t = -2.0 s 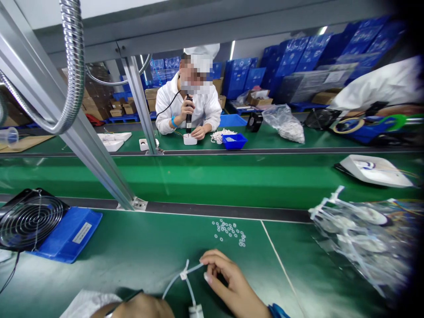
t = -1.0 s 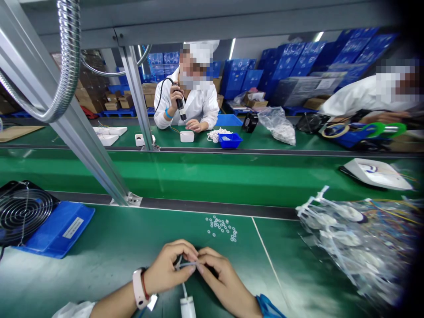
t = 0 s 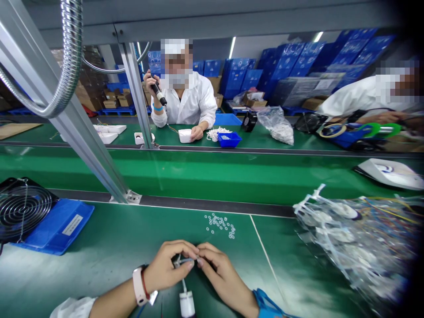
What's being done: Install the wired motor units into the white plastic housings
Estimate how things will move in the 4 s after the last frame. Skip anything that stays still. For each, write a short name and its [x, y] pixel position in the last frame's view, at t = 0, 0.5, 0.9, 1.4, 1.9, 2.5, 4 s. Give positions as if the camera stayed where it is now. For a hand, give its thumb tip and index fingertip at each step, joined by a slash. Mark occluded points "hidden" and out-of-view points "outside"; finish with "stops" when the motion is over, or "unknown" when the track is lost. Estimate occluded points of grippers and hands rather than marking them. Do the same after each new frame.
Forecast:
left hand: [193, 263]/[198, 262] [193, 266]/[197, 264] [193, 268]/[198, 265] [194, 270]/[199, 267] [194, 271]/[199, 268] [194, 272]/[198, 272] unknown
right hand: [197, 257]/[190, 264] [197, 258]/[191, 267] [196, 260]/[190, 267] [195, 261]/[190, 269] [196, 260]/[193, 270] [196, 265]/[193, 272] unknown

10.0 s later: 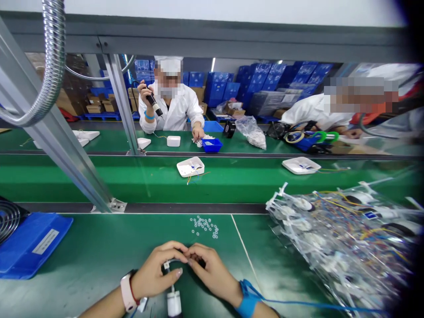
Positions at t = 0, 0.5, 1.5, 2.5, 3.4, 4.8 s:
white motor unit with clear tubing: [172, 290] [172, 290] [172, 280] [173, 278] stops
left hand: [183, 271]/[189, 265] [181, 273]/[189, 266] [179, 269]/[185, 264] [181, 276]/[189, 270] [179, 282]/[187, 272] [186, 288]/[195, 274]
right hand: [187, 258]/[183, 262] [188, 259]/[183, 262] [189, 260]/[181, 259] [193, 259]/[189, 265] [193, 257]/[186, 262] [191, 265]/[184, 234]

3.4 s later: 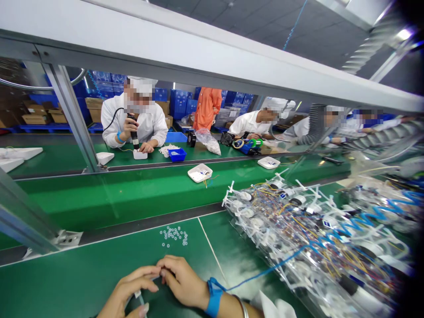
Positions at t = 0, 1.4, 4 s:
white motor unit with clear tubing: [142, 304] [141, 302] [140, 287]
right hand: [163, 272]/[155, 280] [161, 282]/[152, 250] [160, 285]/[153, 266]

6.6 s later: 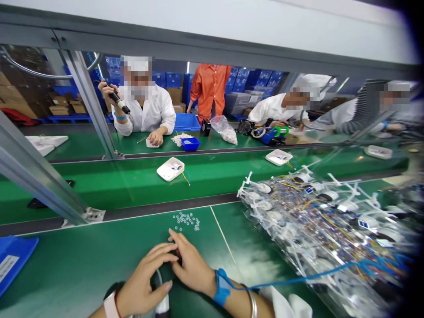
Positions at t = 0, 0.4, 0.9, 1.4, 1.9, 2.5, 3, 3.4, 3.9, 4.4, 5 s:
left hand: [171, 283]/[177, 261] [168, 266]/[173, 247] [170, 284]/[177, 259] [164, 265]/[170, 246] [163, 268]/[169, 249] [161, 261]/[166, 243] stops
right hand: [177, 262]/[167, 231] [173, 263]/[167, 229] [175, 263]/[168, 228] [171, 267]/[167, 228] [167, 269]/[165, 230] [167, 269]/[165, 229] [173, 258]/[167, 234] [176, 252]/[168, 234] [172, 261]/[164, 231] [170, 266]/[164, 229] [170, 265]/[165, 228]

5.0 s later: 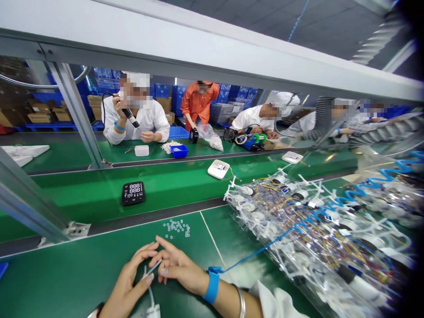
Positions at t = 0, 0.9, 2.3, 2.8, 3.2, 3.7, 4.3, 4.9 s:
right hand: [160, 274]/[154, 236] [165, 251]/[157, 240] [157, 265]/[157, 252] [157, 264]/[156, 253] [157, 264]/[156, 253] [157, 271]/[156, 251] [157, 269]/[157, 254] [156, 264]/[157, 264]

